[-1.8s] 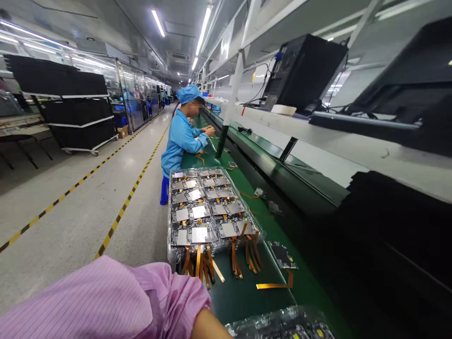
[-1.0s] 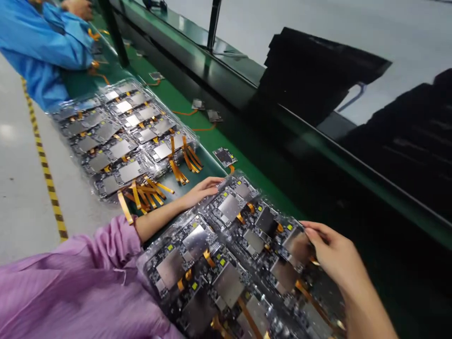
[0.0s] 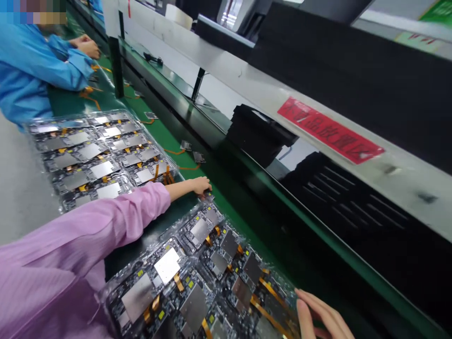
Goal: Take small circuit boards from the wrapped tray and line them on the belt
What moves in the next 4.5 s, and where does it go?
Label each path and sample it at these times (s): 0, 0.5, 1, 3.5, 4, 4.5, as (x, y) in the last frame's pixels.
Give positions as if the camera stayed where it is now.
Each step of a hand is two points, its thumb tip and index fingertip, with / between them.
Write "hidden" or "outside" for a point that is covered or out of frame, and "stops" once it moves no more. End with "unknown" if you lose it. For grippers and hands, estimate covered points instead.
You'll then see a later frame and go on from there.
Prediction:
small circuit board with orange ribbon: (206, 195) (207, 198) (229, 179) hidden hidden hidden
small circuit board with orange ribbon: (199, 158) (199, 158) hidden (219, 183) (228, 190) (270, 278)
left hand: (204, 197)/(211, 192) (202, 198)/(209, 193) (223, 183)/(222, 179) (214, 195)/(221, 190) (229, 201)/(231, 182) (246, 256)/(237, 237)

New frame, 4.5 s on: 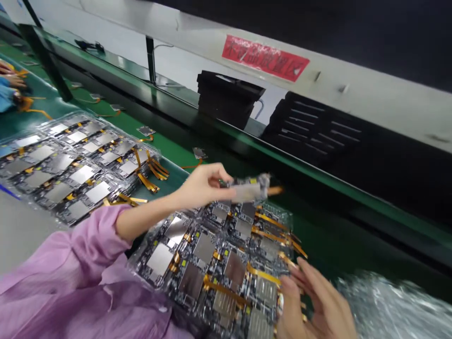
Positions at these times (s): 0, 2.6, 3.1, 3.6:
small circuit board with orange ribbon: (200, 153) (234, 162) (273, 212) (289, 206)
left hand: (234, 191)/(225, 182) (233, 160)/(232, 155) (258, 214)/(244, 204) (233, 220)/(233, 195)

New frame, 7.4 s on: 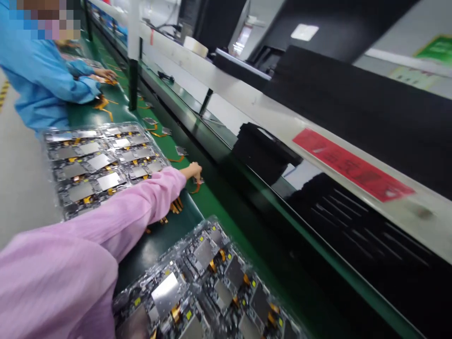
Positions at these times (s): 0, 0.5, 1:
small circuit board with orange ribbon: (198, 179) (287, 324) hidden
left hand: (200, 185)/(200, 171) (256, 302)/(232, 263) outside

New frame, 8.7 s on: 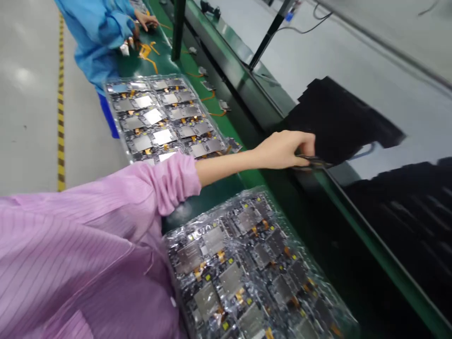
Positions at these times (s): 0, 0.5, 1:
small circuit board with orange ribbon: (313, 162) (247, 242) (205, 278)
left hand: (308, 156)/(302, 159) (222, 255)/(209, 230) (179, 197)/(176, 192)

